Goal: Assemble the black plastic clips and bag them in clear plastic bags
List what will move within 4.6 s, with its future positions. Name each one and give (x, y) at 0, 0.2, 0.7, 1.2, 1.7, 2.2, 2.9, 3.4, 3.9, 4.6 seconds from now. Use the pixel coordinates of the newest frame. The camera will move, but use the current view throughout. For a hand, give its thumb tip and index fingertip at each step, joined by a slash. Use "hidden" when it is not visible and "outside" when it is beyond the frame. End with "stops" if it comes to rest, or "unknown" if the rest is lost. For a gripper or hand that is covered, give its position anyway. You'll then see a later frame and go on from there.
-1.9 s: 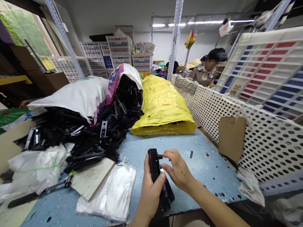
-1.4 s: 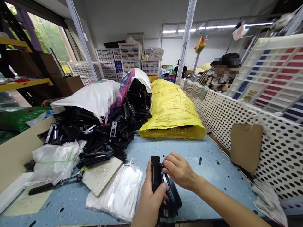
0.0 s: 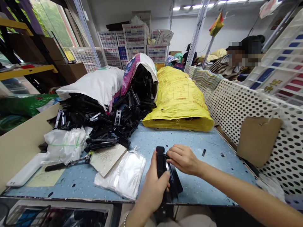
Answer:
black plastic clip: (161, 170) (153, 162) (141, 170) (172, 175) stops
black plastic clip: hidden hidden hidden hidden (148, 157) (156, 171) (161, 174) stops
black plastic clip: hidden hidden hidden hidden hidden hidden hidden (141, 111) (143, 155) (147, 172)
left hand: (168, 171)/(155, 153) (159, 156)/(149, 144) (146, 161)/(144, 154) (152, 167)/(147, 158) (139, 143)/(149, 137) (156, 157)/(162, 159) (145, 157)/(136, 151) (152, 169)/(149, 159) (146, 149)/(147, 147) (148, 165)/(140, 159)
right hand: (167, 160)/(167, 157) (165, 164)/(163, 158) (148, 162)/(145, 156) (137, 127)/(136, 122) (161, 164)/(156, 167) (163, 154)/(161, 151) (152, 174)/(155, 181) (142, 117)/(145, 113) (155, 148)/(153, 141) (156, 181)/(157, 181)

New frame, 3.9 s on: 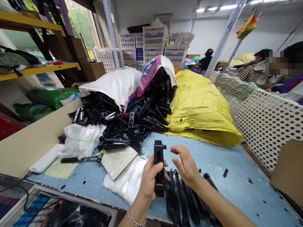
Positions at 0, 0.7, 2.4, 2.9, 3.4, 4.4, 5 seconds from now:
black plastic clip: (160, 169) (159, 187) (160, 198) (158, 204) outside (152, 160) (146, 187)
clear plastic bag: hidden hidden hidden hidden hidden (134, 183) (144, 183)
left hand: (164, 163)/(164, 160) (162, 180)/(152, 169) (159, 187)/(158, 180) (158, 191)/(157, 182) outside/(163, 220) (132, 179)/(136, 180) (140, 217)/(154, 195)
right hand: (173, 162)/(170, 154) (171, 201)/(170, 200) unknown

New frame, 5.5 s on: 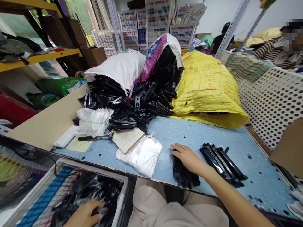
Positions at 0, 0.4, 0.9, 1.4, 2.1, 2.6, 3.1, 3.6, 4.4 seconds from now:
black plastic clip: (194, 178) (194, 178) (194, 178) (194, 178) (194, 178) (191, 166) (178, 158) (165, 138) (160, 138)
black plastic clip: (180, 169) (169, 144) (163, 140) (159, 141) (154, 160) hidden hidden hidden hidden
clear plastic bag: hidden hidden (144, 154) (144, 155) (152, 157) hidden hidden hidden hidden
left hand: (93, 218)/(101, 213) (142, 165)/(143, 164) (144, 152)/(144, 158) (143, 152)/(146, 153) (151, 178)/(164, 163) (94, 193)/(101, 192) (151, 156)/(151, 158) (150, 157)/(150, 156) (145, 154)/(147, 156)
right hand: (178, 157)/(168, 156) (175, 148)/(171, 143) (165, 148)/(162, 147) (158, 148)/(157, 147) (157, 168)/(155, 170) (192, 173)/(194, 165) (183, 163)/(180, 163) (167, 143)/(165, 145) (161, 144)/(160, 146)

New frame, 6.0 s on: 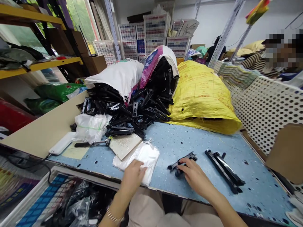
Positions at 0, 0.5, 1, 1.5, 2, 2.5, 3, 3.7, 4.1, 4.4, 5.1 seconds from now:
black plastic clip: (183, 165) (182, 162) (162, 145) (159, 147) (155, 171) (148, 171) hidden hidden hidden hidden hidden
black plastic clip: (224, 170) (224, 170) (224, 170) (224, 170) (224, 170) (224, 170) (223, 168) (165, 149) (156, 143) (159, 147) (158, 172)
clear plastic bag: hidden (143, 159) (141, 159) (142, 159) (144, 161) (147, 166) hidden hidden hidden hidden hidden
left hand: (143, 170)/(143, 170) (144, 160)/(142, 166) (145, 160)/(142, 165) (137, 162)/(143, 161) (134, 169)/(142, 153) (150, 211)/(161, 196) (105, 210)/(105, 217) (144, 159)/(142, 165) (144, 161)/(142, 163) (136, 161)/(144, 157) (138, 177)/(144, 159)
right hand: (188, 172)/(178, 169) (186, 168)/(183, 168) (162, 152)/(162, 153) (162, 154)/(161, 154) (158, 177)/(151, 180) (153, 193)/(148, 182) (228, 177)/(228, 178) (168, 157)/(164, 159) (157, 151)/(156, 152) (161, 157)/(159, 158) (162, 181)/(155, 181)

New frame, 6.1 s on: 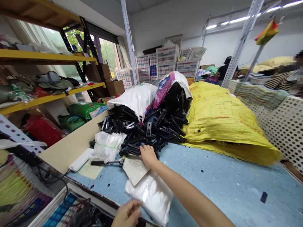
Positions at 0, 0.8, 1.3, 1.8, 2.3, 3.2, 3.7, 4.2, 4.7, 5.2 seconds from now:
black plastic clip: (138, 150) (234, 196) (222, 185) (221, 189) (220, 192) stops
black plastic clip: hidden hidden hidden hidden (176, 137) (183, 180) (177, 176) (178, 180) outside outside
black plastic clip: hidden hidden hidden hidden hidden hidden hidden hidden (177, 129) (183, 170)
left hand: (141, 197)/(142, 191) (210, 191)/(207, 189) (198, 175)/(200, 179) unknown
right hand: (140, 156)/(139, 148) (206, 180)/(202, 175) (207, 218)/(202, 205) (188, 167)/(184, 160) (176, 144)/(177, 139) (196, 186)/(191, 182) (191, 196)/(190, 201) (185, 189)/(186, 189) (176, 131)/(177, 129) (195, 163)/(192, 169)

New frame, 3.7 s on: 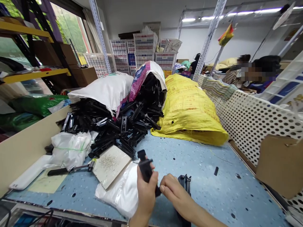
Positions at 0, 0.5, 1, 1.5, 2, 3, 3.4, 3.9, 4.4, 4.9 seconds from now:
black plastic clip: (148, 173) (150, 175) (175, 219) stops
black plastic clip: hidden hidden (152, 123) (154, 165) (152, 180) (152, 182) (155, 187) (160, 183) (151, 181) (155, 190)
left hand: (156, 171)/(147, 162) (153, 165)/(147, 163) (166, 180)/(162, 169) (160, 162)/(157, 158) (154, 164)/(156, 164) (154, 165)/(154, 166) (155, 163)/(159, 167) (166, 186)/(149, 166) (155, 170)/(150, 165) (156, 167)/(159, 172)
right hand: (160, 190)/(160, 193) (156, 183)/(158, 182) (151, 124)/(153, 123) (165, 156)/(163, 162) (162, 200)/(162, 197) (163, 205)/(163, 199) (164, 212)/(164, 203) (162, 191)/(165, 210) (163, 195)/(163, 209) (165, 221)/(163, 206)

